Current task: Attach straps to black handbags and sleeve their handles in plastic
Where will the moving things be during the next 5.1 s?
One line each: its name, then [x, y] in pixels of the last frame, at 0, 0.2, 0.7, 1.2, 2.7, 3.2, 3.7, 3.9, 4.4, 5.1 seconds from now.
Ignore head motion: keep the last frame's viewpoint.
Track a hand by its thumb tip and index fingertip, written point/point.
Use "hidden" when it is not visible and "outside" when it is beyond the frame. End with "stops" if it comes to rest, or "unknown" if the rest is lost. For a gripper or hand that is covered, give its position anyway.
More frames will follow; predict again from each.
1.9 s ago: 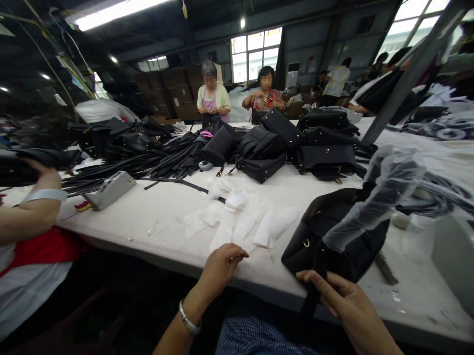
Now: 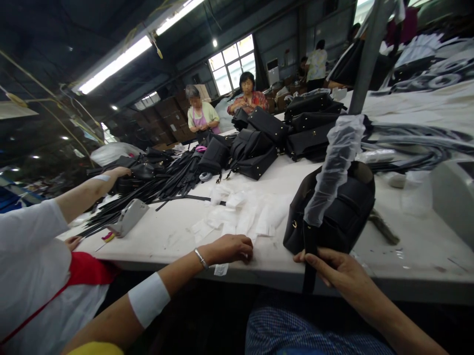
black handbag with attached straps: [330, 211] [330, 212] [333, 214] [329, 213] hidden hidden [326, 214] [325, 211] [318, 212] [318, 214]
short translucent plastic sleeve: hidden hidden hidden hidden hidden [253, 182] [272, 235] [266, 272] [269, 318] [275, 311]
left hand: [249, 263]/[251, 262] [255, 258]/[259, 261] [255, 257]/[255, 262] [252, 195]/[250, 194] [249, 189]/[247, 185] [255, 178]/[254, 174] [272, 238]/[266, 227] [273, 276]/[260, 264] [272, 302]/[270, 280] [281, 294]/[277, 276]

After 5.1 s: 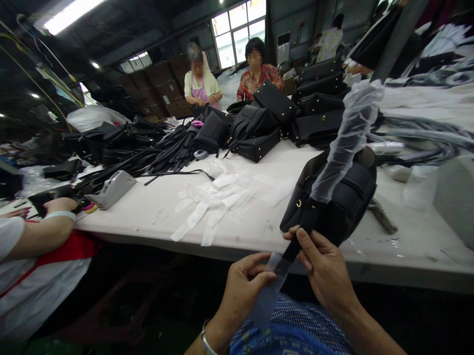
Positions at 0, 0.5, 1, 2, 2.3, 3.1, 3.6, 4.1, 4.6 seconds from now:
black handbag with attached straps: [330, 197] [329, 194] [330, 186] [329, 189] [330, 191] [338, 194] stops
short translucent plastic sleeve: [270, 290] [295, 246] [307, 219] [311, 205] [314, 216] [314, 211] [314, 210] [314, 213] [314, 215]
left hand: [277, 274]/[273, 257] [300, 226]/[297, 223] [308, 195]/[306, 196] [304, 218]/[315, 212] [313, 240]/[319, 230] [320, 224]/[305, 220] [319, 223]/[305, 220] [322, 222]/[312, 218] [316, 223]/[315, 222]
right hand: [299, 232]/[291, 230] [320, 219]/[312, 245] [314, 202]/[307, 208] [313, 201]/[312, 218] [315, 203]/[309, 216] outside outside outside [315, 207]/[317, 223]

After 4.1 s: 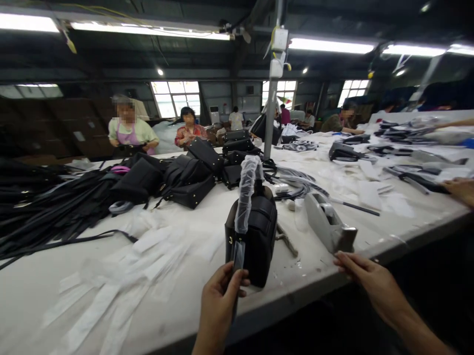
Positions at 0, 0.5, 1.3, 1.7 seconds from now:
short translucent plastic sleeve: [238, 260] [238, 264] [237, 273] [239, 274]
left hand: [244, 270]/[239, 265] [240, 273]/[241, 270] [241, 283]/[246, 292] [241, 289]/[244, 294]
right hand: [334, 257]/[333, 257] [236, 256]/[241, 271] [233, 272]/[232, 274] [233, 283]/[227, 278]

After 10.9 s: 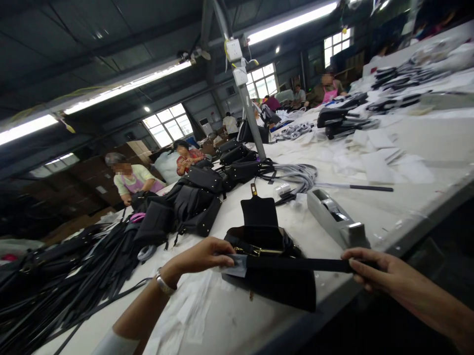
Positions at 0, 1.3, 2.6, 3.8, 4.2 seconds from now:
long translucent plastic sleeve: [234, 266] [223, 264] [127, 176] [229, 272] [202, 257]
left hand: [237, 263]/[236, 264] [224, 258]/[224, 262] [56, 109]/[59, 110] [245, 270]/[246, 270] [237, 279]/[247, 278]

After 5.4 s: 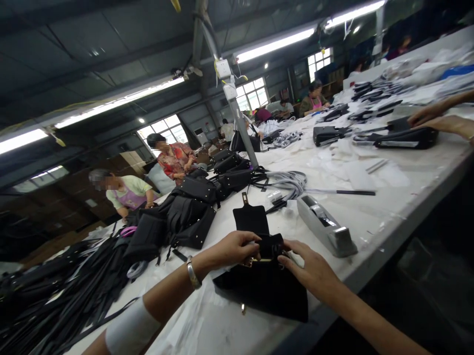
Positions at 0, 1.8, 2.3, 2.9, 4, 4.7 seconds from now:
long translucent plastic sleeve: hidden [209, 271] [209, 271] [209, 271] [232, 264] [232, 266]
left hand: [261, 246]/[263, 250] [281, 259]/[271, 257] unknown

